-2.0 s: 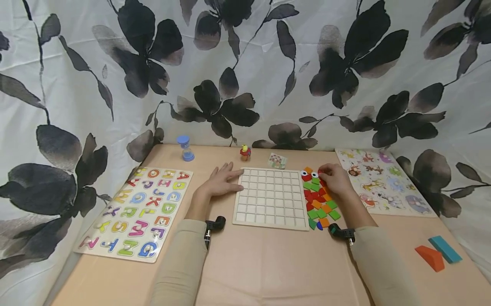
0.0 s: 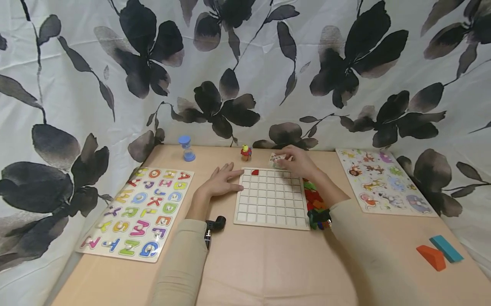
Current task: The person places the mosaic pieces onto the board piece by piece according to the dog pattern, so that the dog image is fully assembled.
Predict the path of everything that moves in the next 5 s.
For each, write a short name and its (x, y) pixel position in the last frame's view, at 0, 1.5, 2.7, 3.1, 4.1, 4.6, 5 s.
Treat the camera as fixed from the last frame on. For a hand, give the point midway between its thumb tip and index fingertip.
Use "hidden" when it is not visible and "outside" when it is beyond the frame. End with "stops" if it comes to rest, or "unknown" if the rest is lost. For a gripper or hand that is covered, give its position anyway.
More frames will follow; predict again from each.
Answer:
orange square mosaic tile: hidden (290, 158) (263, 173) stops
red quarter-circle mosaic tile: (324, 179) (324, 179) (324, 179) (324, 179) (323, 180) (299, 164) (272, 170)
right hand: (276, 158) (288, 157) (266, 167) (312, 167) (323, 182) (298, 163) (272, 168)

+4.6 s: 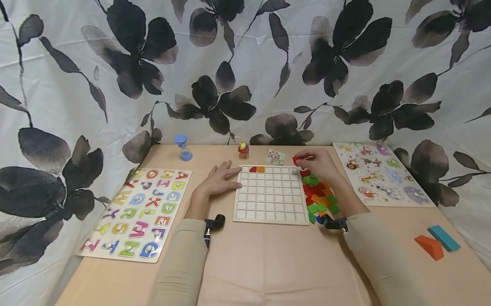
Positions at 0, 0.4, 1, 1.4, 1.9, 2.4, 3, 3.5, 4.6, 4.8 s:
red quarter-circle mosaic tile: (296, 160) (270, 166) (268, 169) stops
red quarter-circle mosaic tile: (322, 175) (322, 175) (322, 175) (322, 175) (322, 175) (321, 173) (267, 165) (244, 175) stops
right hand: (296, 159) (269, 165) (265, 170) (271, 166) (316, 164) (319, 173) (266, 162) (242, 173) (302, 161) (309, 166)

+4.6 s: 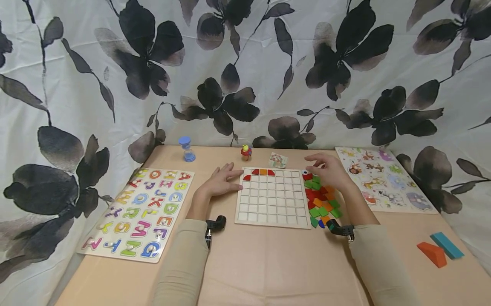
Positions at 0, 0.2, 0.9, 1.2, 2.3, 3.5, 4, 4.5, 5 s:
white eye mosaic tile: hidden hidden (316, 172) (307, 164) (254, 177) stops
red triangle mosaic tile: (310, 176) (310, 176) (310, 176) (310, 176) (310, 176) (310, 176) (310, 176) (306, 172) (265, 177)
right hand: (305, 164) (312, 169) (315, 170) (305, 163) (252, 176) (310, 174) (309, 176) (304, 172) (264, 175)

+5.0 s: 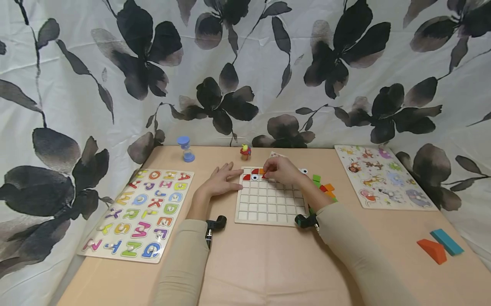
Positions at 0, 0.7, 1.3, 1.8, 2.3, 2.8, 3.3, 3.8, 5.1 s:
white eye mosaic tile: (304, 171) (304, 171) (304, 171) (305, 171) (306, 170) (287, 167) (271, 176) stops
right hand: (264, 174) (260, 178) (293, 163) (304, 169) (306, 172) (286, 167) (267, 176) (268, 177) (322, 187)

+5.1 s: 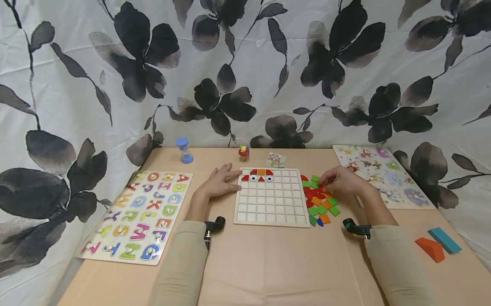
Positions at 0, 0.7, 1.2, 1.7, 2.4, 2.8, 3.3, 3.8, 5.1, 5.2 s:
red quarter-circle mosaic tile: (321, 187) (321, 187) (312, 179) (278, 178) stops
green square mosaic tile: (315, 178) (315, 178) hidden hidden hidden hidden (315, 177) (318, 178) (243, 183) (243, 183)
right hand: (320, 187) (320, 188) (310, 178) (277, 177) (277, 178) (301, 170) (316, 176) (319, 178) (241, 186) (242, 187)

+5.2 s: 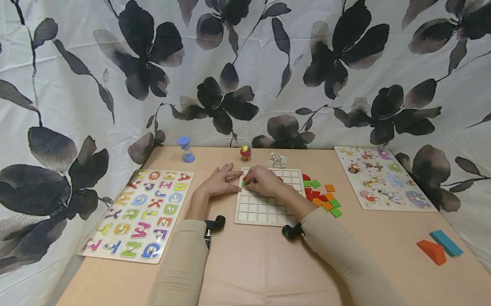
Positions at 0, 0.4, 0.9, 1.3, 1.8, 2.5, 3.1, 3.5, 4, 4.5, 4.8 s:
red rounded mosaic tile: (306, 178) (306, 178) (306, 177) (306, 177) (306, 176) (257, 176) (255, 182) stops
right hand: (243, 187) (249, 183) (292, 168) (304, 174) (305, 174) (259, 176) (253, 183) (252, 184) (283, 172) (313, 187) (314, 193)

